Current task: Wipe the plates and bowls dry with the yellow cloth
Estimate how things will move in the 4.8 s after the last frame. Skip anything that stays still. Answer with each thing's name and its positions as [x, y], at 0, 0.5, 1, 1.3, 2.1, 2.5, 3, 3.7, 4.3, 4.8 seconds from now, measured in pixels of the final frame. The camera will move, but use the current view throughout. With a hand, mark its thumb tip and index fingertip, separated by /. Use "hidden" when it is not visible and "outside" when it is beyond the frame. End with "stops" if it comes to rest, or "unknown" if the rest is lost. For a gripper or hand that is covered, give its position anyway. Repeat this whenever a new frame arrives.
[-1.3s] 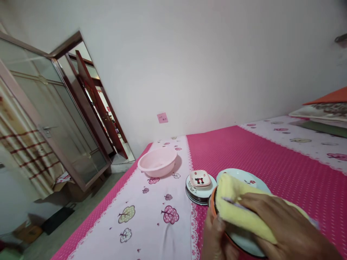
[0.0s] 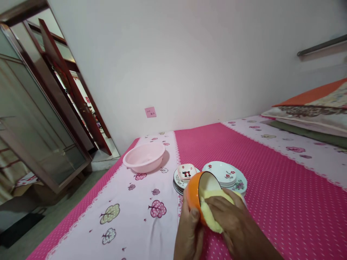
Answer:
yellow cloth: [214, 208] [229, 216] [216, 206] [231, 213] [234, 220] [218, 215] [232, 221] [237, 222] [230, 217] [214, 215]
orange bowl with white inside: [203, 196] [210, 206] [200, 197] [207, 195] [207, 198] [200, 197] [206, 198] [209, 198] [207, 196] [204, 200]
left hand: [196, 204]/[194, 181] [204, 219]/[203, 187] [188, 192]/[194, 182] [201, 204]/[194, 179] [203, 210]/[192, 180] [190, 195]/[197, 184] [204, 208]/[190, 180] [209, 208]/[193, 179] [201, 198]/[200, 182] [190, 192]/[201, 188]
right hand: [216, 217]/[198, 215] [222, 216]/[208, 212] [223, 227]/[201, 206] [209, 215]/[203, 205] [211, 216]/[201, 188] [207, 222]/[198, 204] [211, 219]/[201, 189] [215, 217]/[204, 188] [211, 219]/[203, 193] [212, 228]/[197, 213]

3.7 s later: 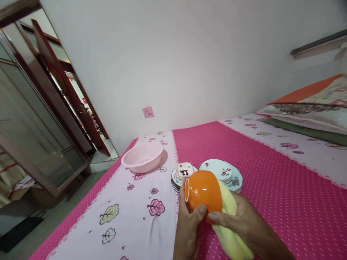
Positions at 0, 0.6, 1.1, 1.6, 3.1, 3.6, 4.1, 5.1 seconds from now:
yellow cloth: [229, 217] [224, 212] [209, 211] [232, 215] [245, 225] [234, 213] [245, 190] [213, 215]
orange bowl with white inside: [203, 195] [202, 193] [199, 197] [204, 197] [210, 197] [201, 200] [191, 203] [192, 211]
left hand: [203, 204]/[189, 178] [196, 195]/[196, 180] [187, 190]/[197, 186] [197, 201]/[191, 178] [185, 190]/[193, 180] unknown
right hand: [209, 212]/[200, 186] [206, 215]/[198, 190] [207, 223]/[194, 210] [212, 216]/[201, 188] [227, 213]/[209, 185] [221, 198]/[215, 189] [240, 178]/[240, 178] [211, 196]/[206, 185]

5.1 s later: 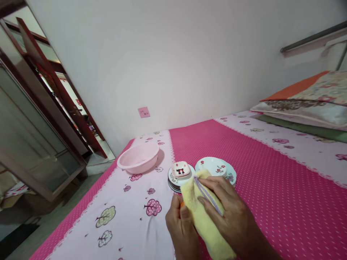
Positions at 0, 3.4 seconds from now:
orange bowl with white inside: [185, 209] [214, 234]
left hand: [183, 200]/[192, 210] [196, 201]/[202, 232]

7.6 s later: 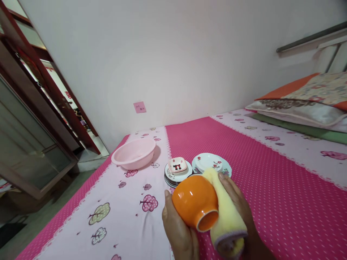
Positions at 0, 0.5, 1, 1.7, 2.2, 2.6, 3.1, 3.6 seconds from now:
yellow cloth: [226, 213] [201, 194] [188, 200] [204, 189] [190, 192] [196, 190] [193, 189] [196, 189]
orange bowl with white inside: [196, 202] [178, 193] [181, 191] [184, 187] [173, 184] [177, 184] [174, 184] hidden
left hand: [169, 189]/[177, 190] [158, 192]/[169, 186] [167, 193]/[178, 212] [171, 188]/[173, 176] [165, 188]/[176, 176] [167, 189]/[169, 179] [165, 190]/[167, 177] unknown
right hand: [213, 198]/[218, 178] [197, 190]/[198, 168] [186, 218]/[178, 189] [208, 184]/[204, 165] [186, 202]/[192, 177] [197, 206]/[195, 179] [197, 205]/[190, 183] [199, 207]/[190, 186]

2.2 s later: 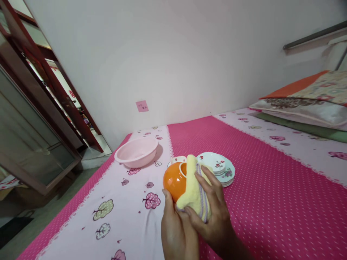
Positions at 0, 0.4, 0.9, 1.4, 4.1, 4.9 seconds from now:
yellow cloth: [194, 190] [200, 188] [197, 187] [200, 187] [232, 203] [216, 198]
orange bowl with white inside: [177, 182] [180, 182] [178, 182] hidden [199, 193] [188, 188]
left hand: [169, 186]/[180, 174] [171, 187]/[173, 177] [168, 188]/[170, 175] unknown
right hand: [189, 200]/[196, 175] [201, 204]/[199, 177] [200, 203]/[194, 181] [204, 205]/[195, 185] [222, 189]/[211, 176] [225, 207]/[207, 190]

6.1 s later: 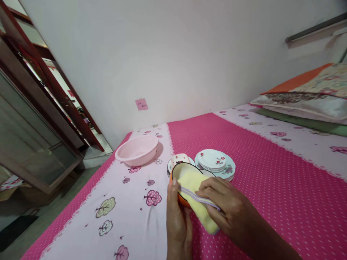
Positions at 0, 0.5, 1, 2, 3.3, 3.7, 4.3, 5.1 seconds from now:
yellow cloth: [200, 195] [196, 186] [193, 187] [182, 199] [190, 196] [193, 191] [195, 196] hidden
orange bowl with white inside: [184, 184] [183, 181] [182, 178] [174, 187] hidden [185, 178] [186, 181] [186, 187]
right hand: [208, 198]/[198, 204] [200, 203]/[185, 187] [190, 200]/[180, 197] [180, 209]/[170, 207] [192, 202]/[179, 204] [191, 201]/[179, 196] [192, 202]/[180, 197] unknown

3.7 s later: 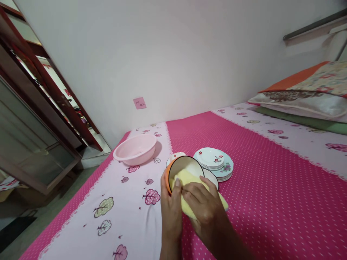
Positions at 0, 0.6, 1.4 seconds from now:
orange bowl with white inside: [183, 177] [184, 179] [184, 186]

